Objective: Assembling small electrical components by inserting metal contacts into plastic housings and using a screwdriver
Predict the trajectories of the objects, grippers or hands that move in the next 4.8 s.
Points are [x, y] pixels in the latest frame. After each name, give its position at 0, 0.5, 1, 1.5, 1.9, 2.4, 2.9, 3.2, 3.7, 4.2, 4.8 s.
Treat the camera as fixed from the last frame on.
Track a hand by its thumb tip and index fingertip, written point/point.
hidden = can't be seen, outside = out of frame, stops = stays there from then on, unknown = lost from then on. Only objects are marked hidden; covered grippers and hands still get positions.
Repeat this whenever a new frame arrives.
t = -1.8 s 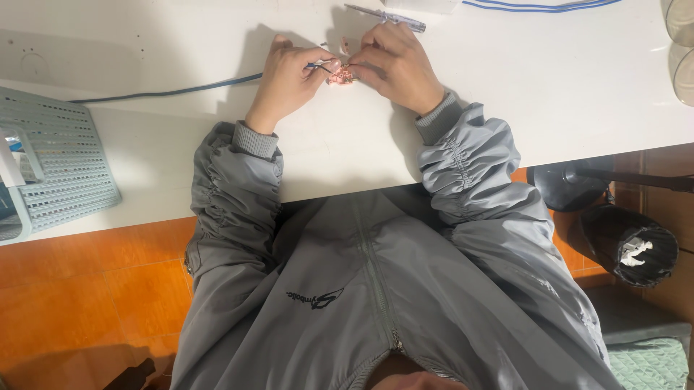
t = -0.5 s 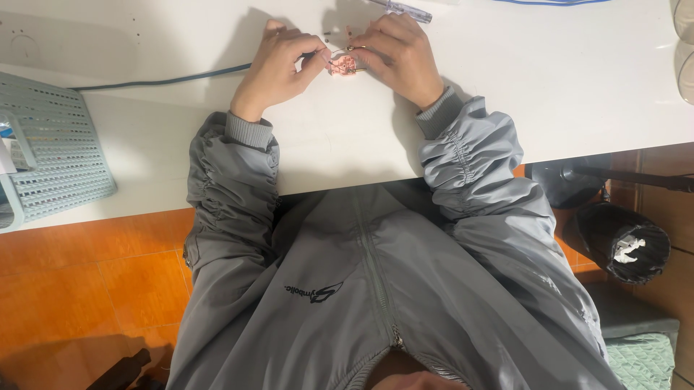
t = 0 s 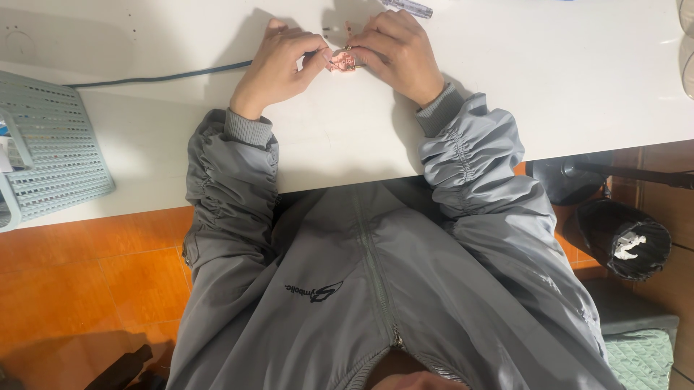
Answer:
left hand: [324, 51]/[316, 67] [326, 52]/[313, 68] [329, 51]/[319, 69] [344, 78]/[334, 46] [336, 70]/[338, 53] [334, 69]/[342, 53] [336, 70]/[335, 62] [337, 69]/[333, 68] stops
right hand: [349, 50]/[349, 43] [345, 52]/[346, 47] [349, 52]/[347, 45] [345, 58]/[348, 53] [353, 54]/[350, 56] [353, 56]/[357, 58] [348, 50]/[352, 50] [346, 53]/[348, 49] [343, 54]/[351, 46] [344, 54]/[355, 46] [343, 59]/[351, 51]

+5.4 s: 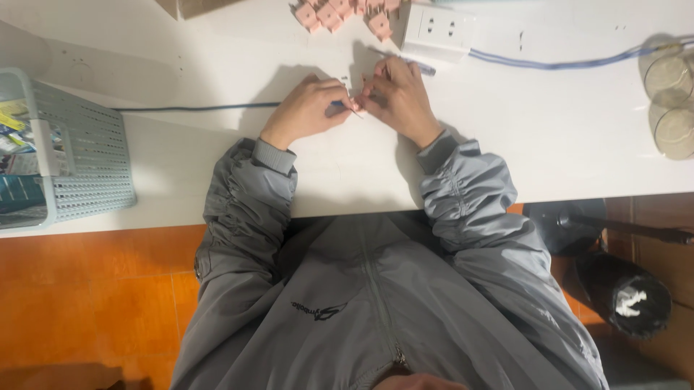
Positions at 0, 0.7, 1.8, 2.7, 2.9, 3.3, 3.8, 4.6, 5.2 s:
right hand: [357, 101]/[367, 92] [365, 109]/[368, 102] [367, 108]/[368, 99] [368, 105]/[368, 101] [368, 107]/[368, 103] [363, 108]/[365, 102] [368, 107]/[362, 102] [370, 106]/[368, 100] [361, 106]/[365, 102]

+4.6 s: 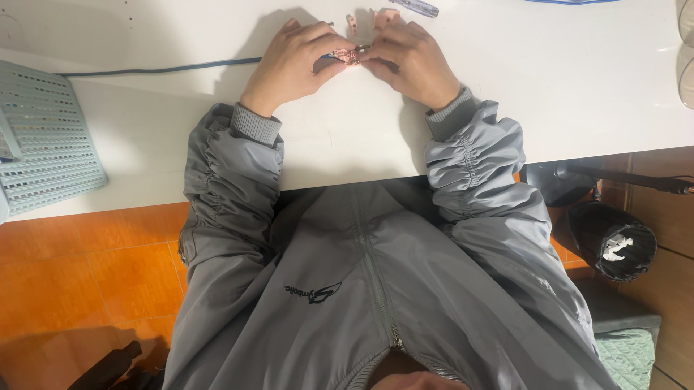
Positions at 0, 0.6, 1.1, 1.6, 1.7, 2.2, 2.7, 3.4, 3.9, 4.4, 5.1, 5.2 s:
clear-handled screwdriver: [412, 5] [412, 5] [412, 5] [412, 5] [412, 5] [412, 5] [412, 5] outside outside outside outside [397, 7]
small pink clamp strip: [351, 24] [351, 24] [351, 24] [351, 24] [351, 24] [351, 24] [351, 24] [350, 21] [354, 51] [354, 56] [353, 60] [352, 54]
left hand: [346, 62]/[350, 51] [344, 65]/[347, 52] [343, 65]/[347, 51] [345, 66]/[349, 51] [343, 65]/[347, 49] [341, 67]/[343, 34] [342, 66]/[344, 31] [355, 33]/[349, 18] [354, 64]/[351, 46] [355, 71]/[349, 57] [356, 75]/[346, 58] [356, 67]/[341, 54]
right hand: [362, 61]/[359, 54] [351, 62]/[355, 56] [350, 65]/[353, 54] [353, 63]/[353, 56] [352, 62]/[352, 54] [351, 61]/[351, 52] [347, 58]/[358, 53] [413, 5]/outside [413, 11]/[419, 3] outside [393, 9]/[392, 9] [386, 11]/[388, 15]

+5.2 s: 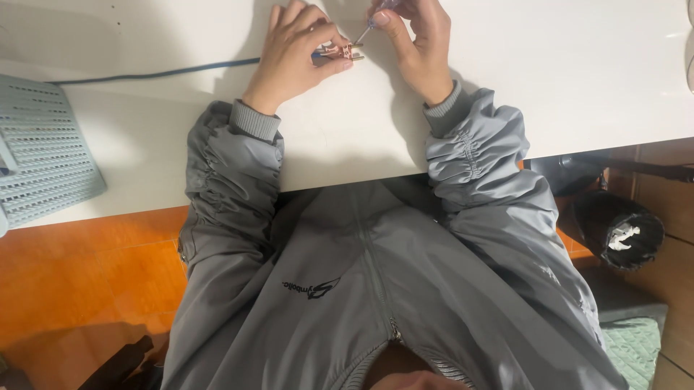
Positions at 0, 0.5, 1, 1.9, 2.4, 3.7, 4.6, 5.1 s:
pink plug body with metal prongs: [344, 52] [343, 52] [343, 52] [345, 53] [344, 53] [340, 57] [346, 51] [343, 25]
clear-handled screwdriver: [374, 21] [362, 27] [361, 30] [355, 39] [351, 52] [388, 35] [390, 30] [375, 20]
pink plug cover: hidden hidden hidden hidden hidden [341, 54] [345, 48] [343, 24]
left hand: [351, 64]/[336, 51] [352, 64]/[333, 52] [352, 66]/[335, 53] [351, 70]/[334, 48] [351, 67]/[338, 47] [323, 25]/[313, 27] [342, 47]/[333, 35] [334, 33]/[344, 18]
right hand: [378, 8]/[381, 11] [363, 23]/[364, 1] [355, 34]/[358, 1] [355, 37]/[345, 5] [351, 41]/[343, 27] [339, 64]/[352, 46] [340, 55]/[350, 35] [334, 38]/[352, 19]

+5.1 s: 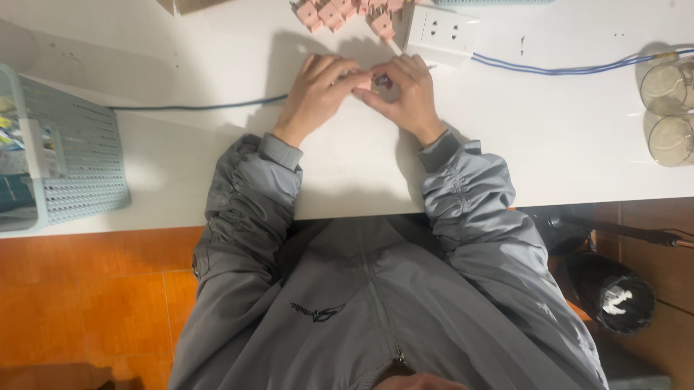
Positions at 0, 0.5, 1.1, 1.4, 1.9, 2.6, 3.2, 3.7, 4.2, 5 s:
pink plug body with metal prongs: [363, 81] [318, 35] [346, 53] [353, 54] [359, 61] [326, 32] [331, 37] [340, 42] [348, 52] [350, 55]
clear-handled screwdriver: [390, 79] [376, 81] [380, 73] [383, 73] [391, 64] [383, 52] [373, 65] [375, 65] [379, 69] [382, 74]
pink plug cover: [363, 80] [318, 35] [346, 50] [352, 53] [359, 60] [326, 31] [332, 37] [341, 42] [349, 52] [351, 55]
dark blue plug cable: [219, 106] [213, 108] [210, 107] [213, 109] [213, 111] [205, 113] [207, 112] [210, 117] [218, 117] [217, 116]
left hand: [355, 87]/[364, 76] [319, 41]/[321, 39] [345, 63]/[347, 47] [353, 66]/[361, 56] [350, 68]/[353, 69] [312, 37]/[316, 40] [320, 45]/[323, 44] [335, 53]/[332, 49] [346, 68]/[337, 52] [346, 69]/[339, 60]
right hand: [355, 90]/[371, 77] [348, 81]/[353, 76] [364, 65]/[359, 65] [368, 65]/[365, 63] [358, 66]/[374, 60] [381, 59]/[383, 42] [374, 68]/[371, 60] [366, 77]/[380, 60] [384, 67]/[377, 68] [375, 79]/[387, 72]

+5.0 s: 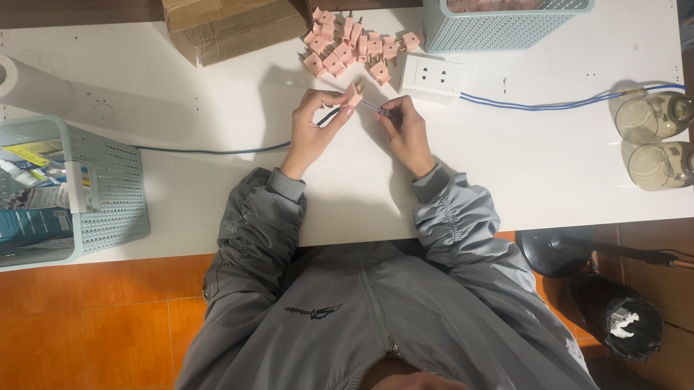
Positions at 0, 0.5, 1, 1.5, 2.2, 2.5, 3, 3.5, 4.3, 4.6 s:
pink plug body with metal prongs: [355, 96] [351, 95] [353, 96] [353, 95] [351, 94] [345, 96] [340, 98] [357, 106] [353, 104] [357, 120]
clear-handled screwdriver: [383, 110] [381, 112] [381, 114] [379, 109] [383, 112] [371, 121] [370, 119] [380, 108] hidden hidden
pink plug cover: [356, 96] [352, 95] [354, 96] [354, 95] [352, 94] [346, 96] [340, 98] [357, 106] [353, 103] [357, 119]
white socket box: [432, 78] [432, 78] [432, 78] [432, 78] [432, 78] [432, 78] [432, 78] [432, 78] [404, 112] [373, 137]
dark blue plug cable: [236, 152] [238, 152] [242, 153] [241, 153] [240, 154] [239, 154] [241, 155] [245, 141] [245, 138] [249, 142]
left hand: [351, 109]/[345, 101] [350, 108]/[343, 98] [351, 108]/[344, 98] [351, 108]/[344, 97] [350, 107]/[343, 97] [342, 104]/[339, 100] [338, 102]/[334, 99] [347, 113]/[350, 112] [343, 109]/[347, 106] [345, 119]/[351, 126]
right hand: [377, 115]/[387, 108] [375, 116]/[385, 107] [374, 117]/[378, 107] [383, 109]/[378, 107] [376, 114]/[380, 110] [371, 123]/[365, 129] [370, 116]/[365, 122] [379, 112]/[381, 100] [387, 130]/[401, 93] [357, 162]/[370, 119]

